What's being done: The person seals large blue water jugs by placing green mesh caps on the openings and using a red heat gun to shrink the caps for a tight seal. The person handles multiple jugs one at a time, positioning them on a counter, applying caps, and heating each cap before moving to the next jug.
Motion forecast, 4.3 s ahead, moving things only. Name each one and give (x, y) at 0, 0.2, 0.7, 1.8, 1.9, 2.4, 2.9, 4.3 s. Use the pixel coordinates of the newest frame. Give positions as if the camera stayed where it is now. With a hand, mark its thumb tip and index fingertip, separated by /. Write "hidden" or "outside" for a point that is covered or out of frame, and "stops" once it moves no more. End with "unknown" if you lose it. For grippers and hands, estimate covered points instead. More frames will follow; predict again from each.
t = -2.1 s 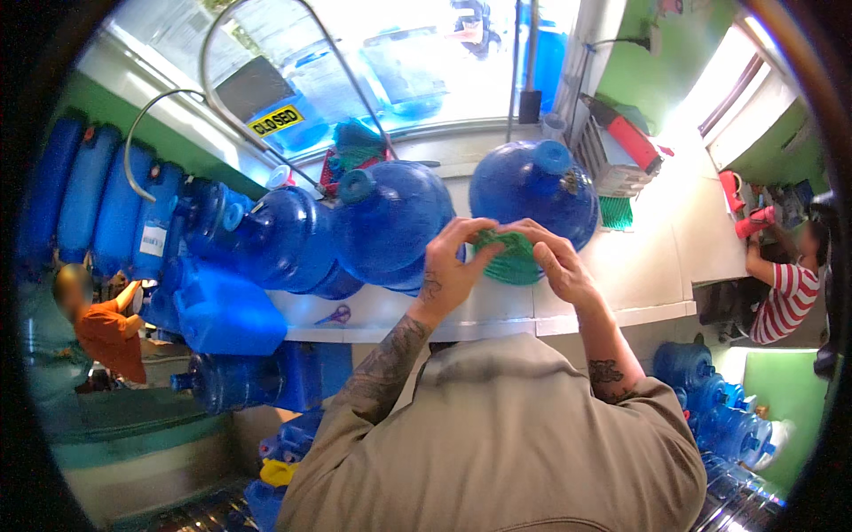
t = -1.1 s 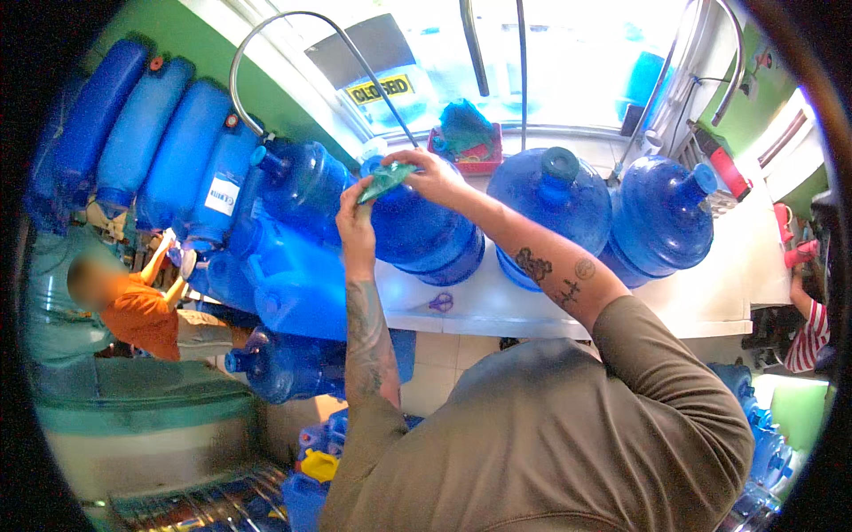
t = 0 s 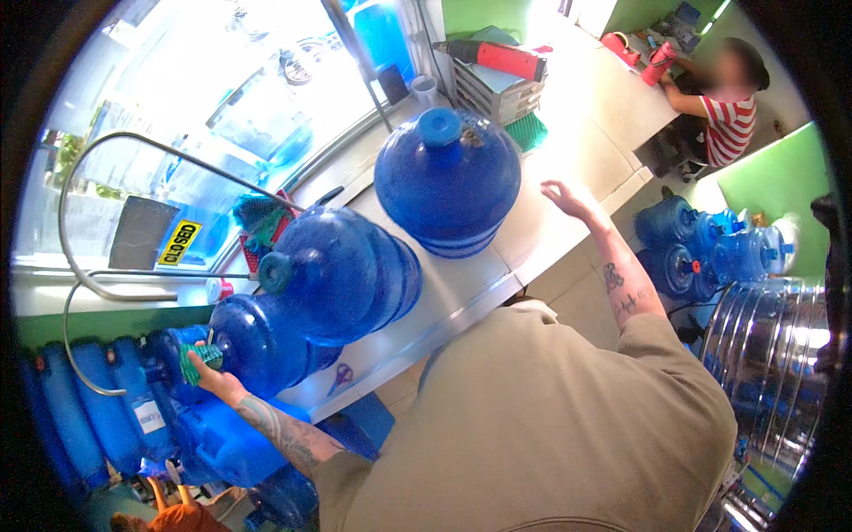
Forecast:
green mesh cap seal: hidden (524, 133) (515, 147) (399, 306) (386, 307) (283, 277) (274, 269) (277, 273)
left hand: (189, 354)/(194, 343) (200, 360)/(202, 356) (254, 316)/(259, 281) (383, 283)/(376, 276) (365, 287)/(356, 281) (262, 301)/(267, 277) (296, 274)/(268, 247) (280, 261)/(266, 269)
right hand: (538, 193)/(544, 184) (522, 148)/(526, 141) (519, 139)/(520, 133) (405, 282)/(370, 256) (380, 277)/(347, 255) (308, 258)/(285, 239) (314, 262)/(300, 244) (526, 135)/(524, 131)

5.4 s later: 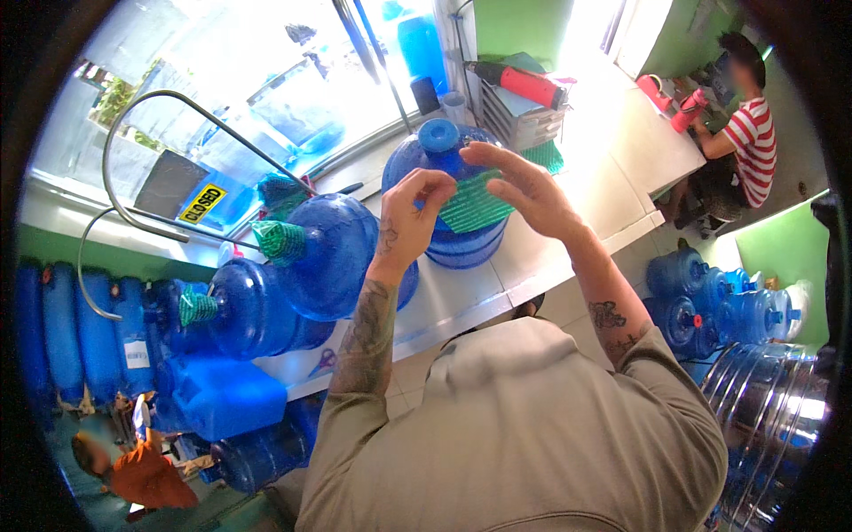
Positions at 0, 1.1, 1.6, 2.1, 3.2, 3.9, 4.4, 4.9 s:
green mesh cap seal: (475, 202) (449, 193) (429, 139) (441, 140) (426, 145) (441, 132) stops
red heat gun: (524, 85) (524, 85) (524, 85) (524, 85) (524, 85) (599, 132) (602, 132) (579, 155)
left hand: (448, 190)/(448, 183) (423, 156)/(431, 153) (441, 167)/(426, 141) (439, 142)/(410, 133) (449, 140)/(421, 133) (471, 140)/(445, 120) (468, 149)/(444, 123) (471, 151)/(429, 125)
right hand: (486, 185)/(472, 155) (473, 151)/(459, 134) (452, 156)/(438, 131) (549, 189)/(542, 200) (539, 111)/(528, 94) (632, 157)/(605, 158) (636, 155)/(607, 164) (600, 189)/(589, 178)

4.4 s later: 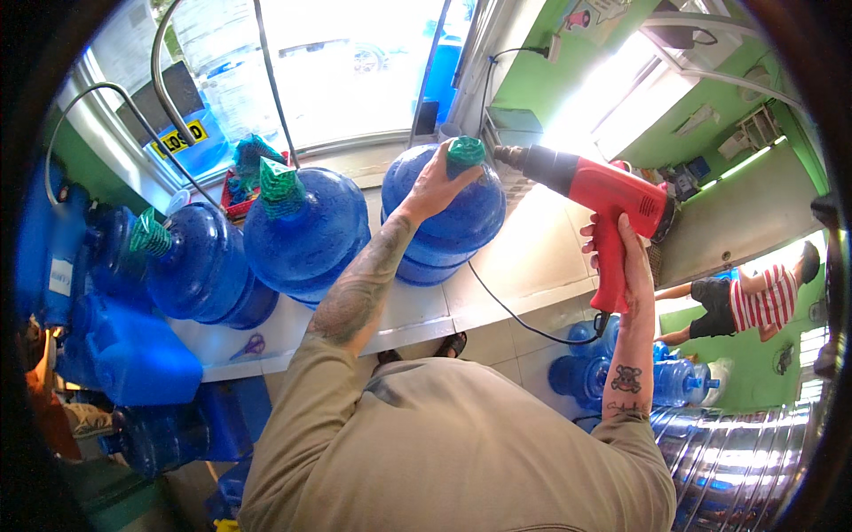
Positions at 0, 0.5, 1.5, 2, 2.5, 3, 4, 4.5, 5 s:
red heat gun: (606, 190) (592, 200) (590, 220) (579, 224) (594, 221) (573, 188) (544, 155) (554, 162) (468, 166)
left hand: (479, 173)/(462, 144) (479, 175)/(450, 141) (540, 352)/(429, 120) (518, 254)/(462, 146) (470, 118)/(481, 127) (428, 120)/(427, 119) (416, 134)/(414, 124) (444, 152)/(440, 147) (302, 193)/(260, 178)
right hand: (623, 214)/(595, 217) (598, 230)/(583, 223) (590, 248)/(573, 240) (584, 257)/(569, 245) (601, 247)/(580, 236) (593, 213)/(564, 206) (573, 169)/(541, 179) (590, 180)/(551, 185) (513, 196)/(471, 193)

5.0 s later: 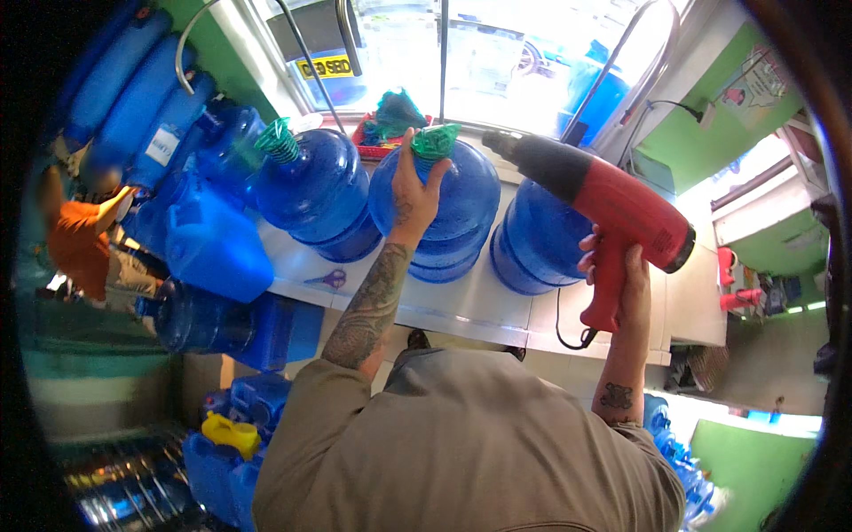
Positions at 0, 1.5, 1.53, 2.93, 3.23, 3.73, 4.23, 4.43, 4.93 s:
red heat gun: (612, 202) (560, 249) (561, 249) (561, 202) (590, 212) (585, 193) (421, 143) (368, 132) (371, 140)
left hand: (448, 161)/(411, 132) (444, 143)/(440, 127) (446, 140)/(443, 123) (368, 161)/(379, 151) (414, 113)/(439, 124) (421, 148)/(399, 139) (293, 157)/(269, 149) (298, 148)/(286, 133) (303, 159)/(291, 142)
right hand: (641, 246)/(604, 227) (560, 295)/(552, 269) (562, 294)/(554, 268) (580, 229)/(556, 222) (603, 237)/(579, 228) (607, 221)/(573, 214) (439, 179)/(425, 171) (377, 154)/(376, 154) (371, 170)/(379, 163)

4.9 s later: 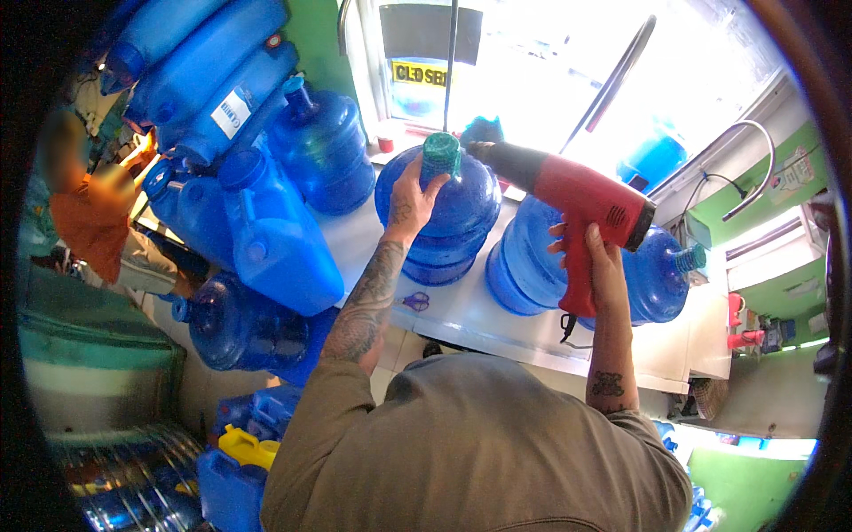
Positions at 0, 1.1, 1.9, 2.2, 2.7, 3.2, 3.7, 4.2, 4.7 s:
red heat gun: (579, 193) (568, 227) (587, 234) (569, 204) (598, 240) (549, 212) (571, 218) (616, 284) (726, 353)
left hand: (449, 177)/(433, 152) (419, 123)/(412, 119) (433, 116)/(453, 127) (382, 133)/(388, 125) (418, 118)/(445, 124) (403, 137)/(399, 125) (393, 136)/(399, 125) (436, 129)/(432, 126) (528, 164)/(520, 138)
right hand: (589, 226)/(570, 213) (578, 262)/(557, 240) (601, 266)/(579, 252) (585, 233)/(562, 222) (603, 275)/(588, 258) (572, 246)/(554, 233) (587, 242)/(565, 232) (618, 324)/(615, 303) (726, 372)/(718, 360)

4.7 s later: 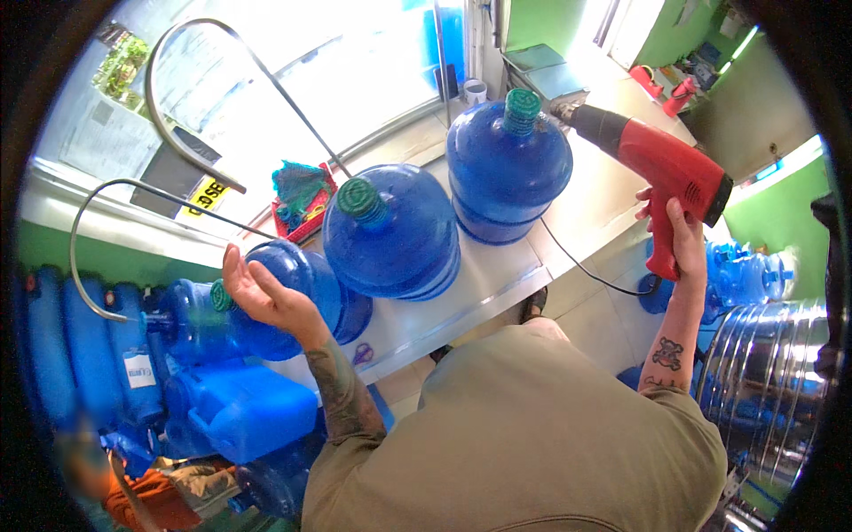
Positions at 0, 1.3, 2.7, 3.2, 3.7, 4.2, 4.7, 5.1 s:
green mesh cap seal: (358, 199) (358, 199) (358, 199) (358, 199) (358, 199) (337, 236) (485, 150) (544, 162)
green mesh cap seal: (522, 108) (536, 93) (661, 112) (671, 60) outside outside stops
red heat gun: (659, 160) (556, 68) stops
large blue water jug with sticker: (507, 169) (522, 145) (623, 153) (642, 103) (602, 32) (589, 14) stops
large blue water jug: (393, 233) (393, 233) (393, 233) (393, 233) (393, 233) (404, 242) (509, 197) (531, 192)
left hand: (252, 265)/(231, 251) (515, 104)/(505, 96) (616, 218)/(579, 164) (636, 149)/(611, 119) (335, 226)/(304, 258) (304, 249)/(309, 233) (443, 158)/(445, 150) (559, 244)/(529, 214)
right hand: (671, 198)/(653, 181) (570, 65)/(557, 51) (637, 124)/(654, 111) (648, 138)/(670, 107) (594, 40)/(595, 40) (604, 153)/(595, 150) (511, 111)/(480, 126) (588, 110)/(569, 137)

